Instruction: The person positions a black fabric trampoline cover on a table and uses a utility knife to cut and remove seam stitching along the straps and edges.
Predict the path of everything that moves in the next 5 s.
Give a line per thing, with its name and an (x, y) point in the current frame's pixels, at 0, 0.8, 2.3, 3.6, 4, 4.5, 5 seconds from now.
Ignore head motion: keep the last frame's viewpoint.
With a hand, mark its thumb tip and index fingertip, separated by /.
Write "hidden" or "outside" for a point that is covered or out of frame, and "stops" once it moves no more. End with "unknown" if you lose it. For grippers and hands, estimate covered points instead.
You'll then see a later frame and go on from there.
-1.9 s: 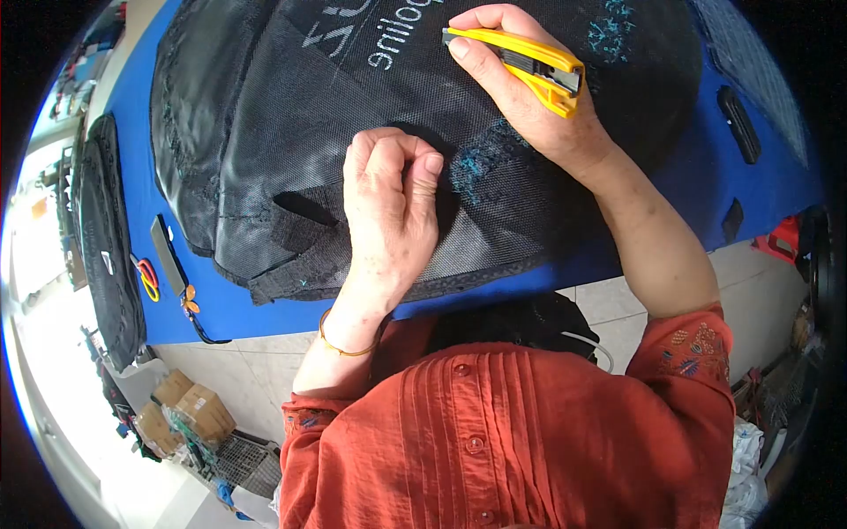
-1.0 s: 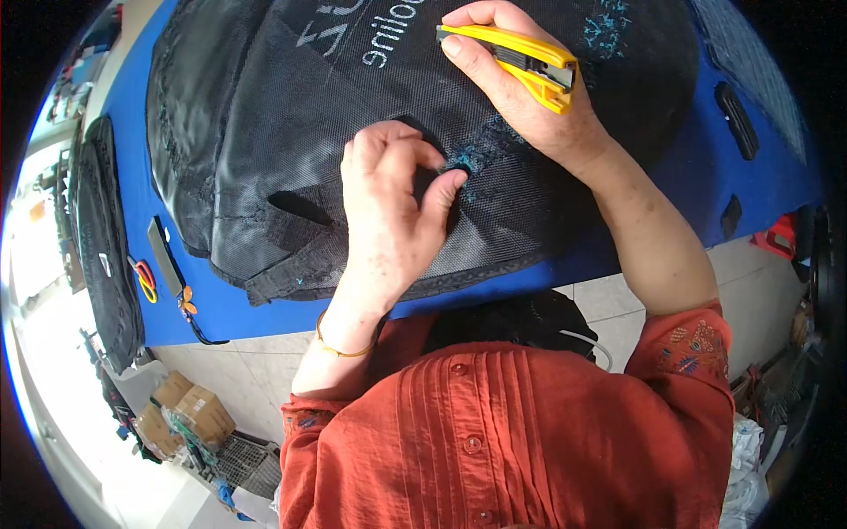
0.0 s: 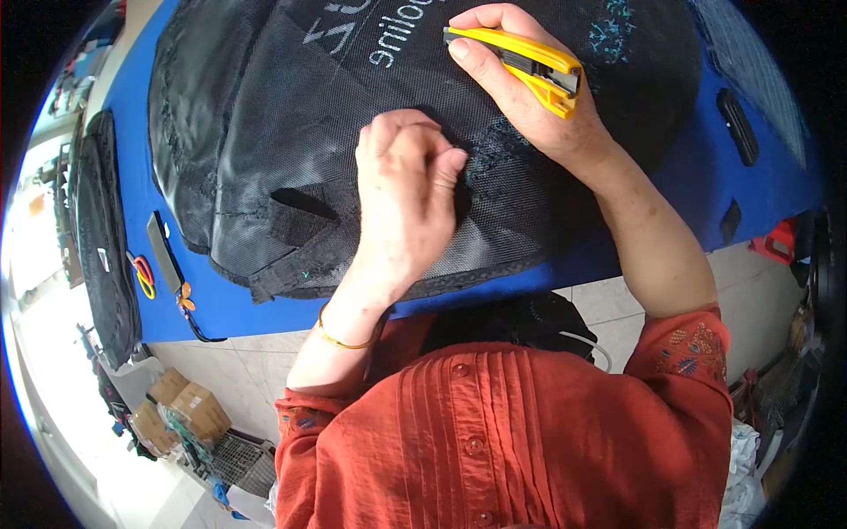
yellow utility knife: (521, 65) (526, 65) (520, 60) (499, 79) (496, 83) stops
left hand: (459, 156)/(443, 152) (487, 171)/(474, 156) (409, 180)/(390, 184) (417, 189)/(396, 184) stops
right hand: (465, 45)/(467, 21) (475, 52)/(480, 25) (463, 48)/(463, 28) (450, 65)/(450, 43) (449, 71)/(453, 46) stops

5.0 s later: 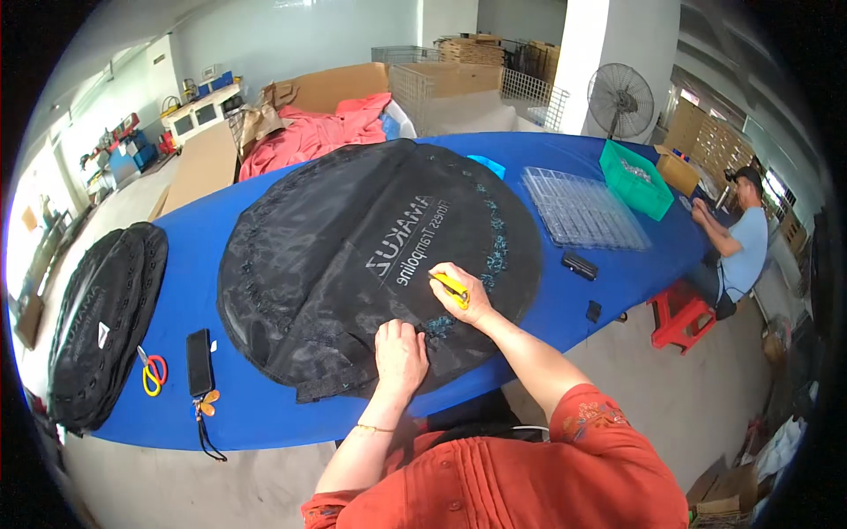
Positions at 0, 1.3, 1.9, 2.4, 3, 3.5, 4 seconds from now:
black webbing strap piece: (344, 376) (349, 370) (372, 409) (389, 367) (392, 364) (443, 372) (400, 312)
left hand: (421, 335)/(412, 331) (415, 335)/(403, 337) (431, 390)/(425, 380) (375, 369)/(355, 366) (403, 373)/(376, 365) (456, 398)/(463, 372) (406, 285)/(410, 282)

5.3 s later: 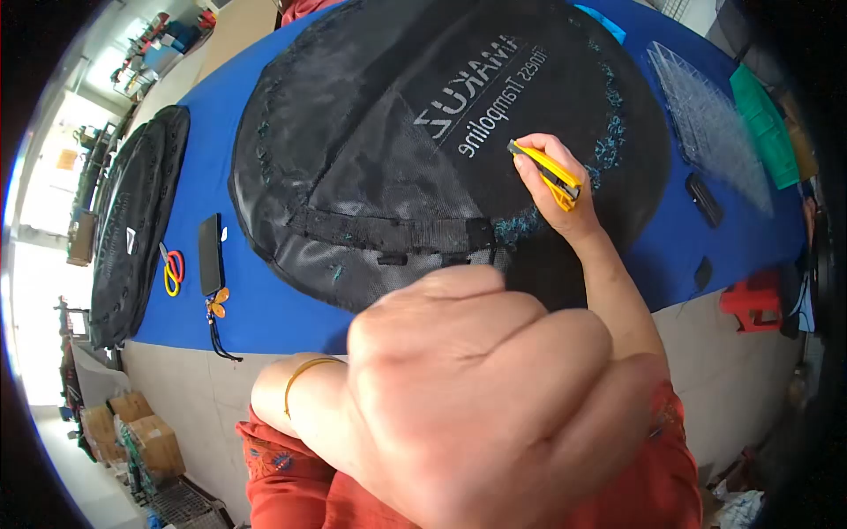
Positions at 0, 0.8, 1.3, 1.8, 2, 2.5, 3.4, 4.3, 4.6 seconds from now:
yellow utility knife: (547, 173) (549, 172) (577, 155) (538, 135) (543, 142) (538, 109) (529, 134) (540, 128) (534, 129)
round black trampoline cover: (439, 132) (442, 147) (448, 145) (444, 123) (459, 128) (449, 141) (441, 134) stops
left hand: (571, 393)/(582, 365) (490, 212)/(474, 202) (481, 232)/(467, 232) (446, 205)/(438, 205) (466, 212)/(456, 213) (468, 165)/(452, 175) (463, 176)/(450, 182) (461, 166)/(447, 171) (456, 165)/(448, 174)
right hand: (523, 160)/(525, 147) (521, 158)/(524, 150) (551, 135)/(537, 134) (512, 118)/(499, 124) (516, 126)/(503, 135) (513, 89)/(501, 102) (491, 133)/(492, 141) (509, 121)/(500, 133) (502, 118)/(500, 135)

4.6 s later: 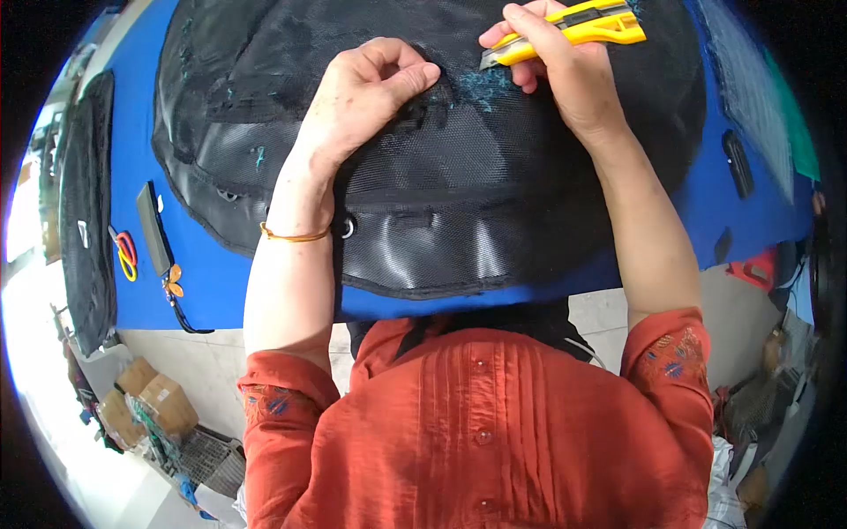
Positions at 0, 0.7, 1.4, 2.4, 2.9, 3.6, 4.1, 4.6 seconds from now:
yellow utility knife: (564, 32) (551, 43) (530, 59) (533, 53) (535, 48) (535, 60) (526, 68) (527, 63)
left hand: (436, 71)/(425, 83) (433, 83)/(417, 86) (429, 86)/(412, 89) (430, 88)/(411, 92) (427, 89)/(408, 92) (437, 94)/(410, 95) stops
right hand: (513, 9)/(508, 33) (489, 26)/(489, 37) (459, 56)/(459, 48) (463, 76)/(470, 70) (468, 64)/(477, 64) (467, 55)/(470, 52) (458, 76)/(453, 56) (462, 78)/(453, 57)

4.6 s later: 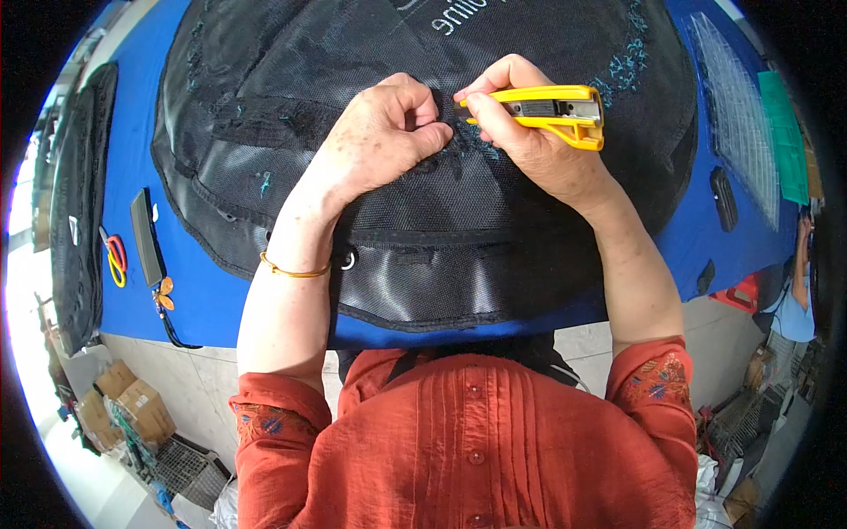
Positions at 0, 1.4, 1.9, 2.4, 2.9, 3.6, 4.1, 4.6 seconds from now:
yellow utility knife: (536, 111) (547, 93) (553, 92) (546, 111) (537, 116) (541, 104) (550, 102) (550, 100)
right hand: (473, 121)/(467, 100) (481, 112)/(492, 106) (484, 115)/(494, 109) (476, 122)/(474, 101) (471, 127)/(469, 108) (476, 121)/(481, 115) (480, 124)/(487, 112) (483, 119)/(491, 104)

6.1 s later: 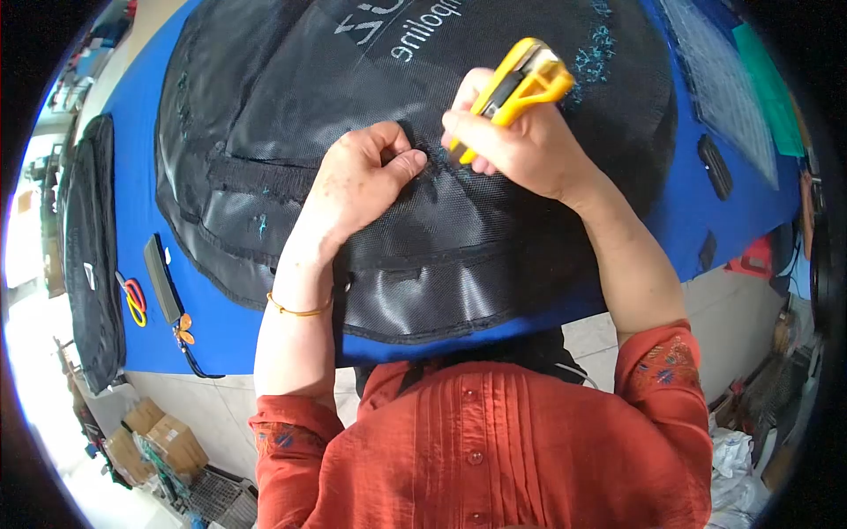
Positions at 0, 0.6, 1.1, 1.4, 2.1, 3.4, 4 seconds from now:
yellow utility knife: (508, 99) (498, 116) (497, 113) (503, 107) (505, 102) (510, 100) (501, 113)
right hand: (450, 120)/(457, 124) (436, 137)/(433, 124) (439, 135)/(447, 130) (442, 132)/(453, 124) (447, 129)/(455, 126) (448, 126)/(448, 114) (441, 134)/(449, 130)

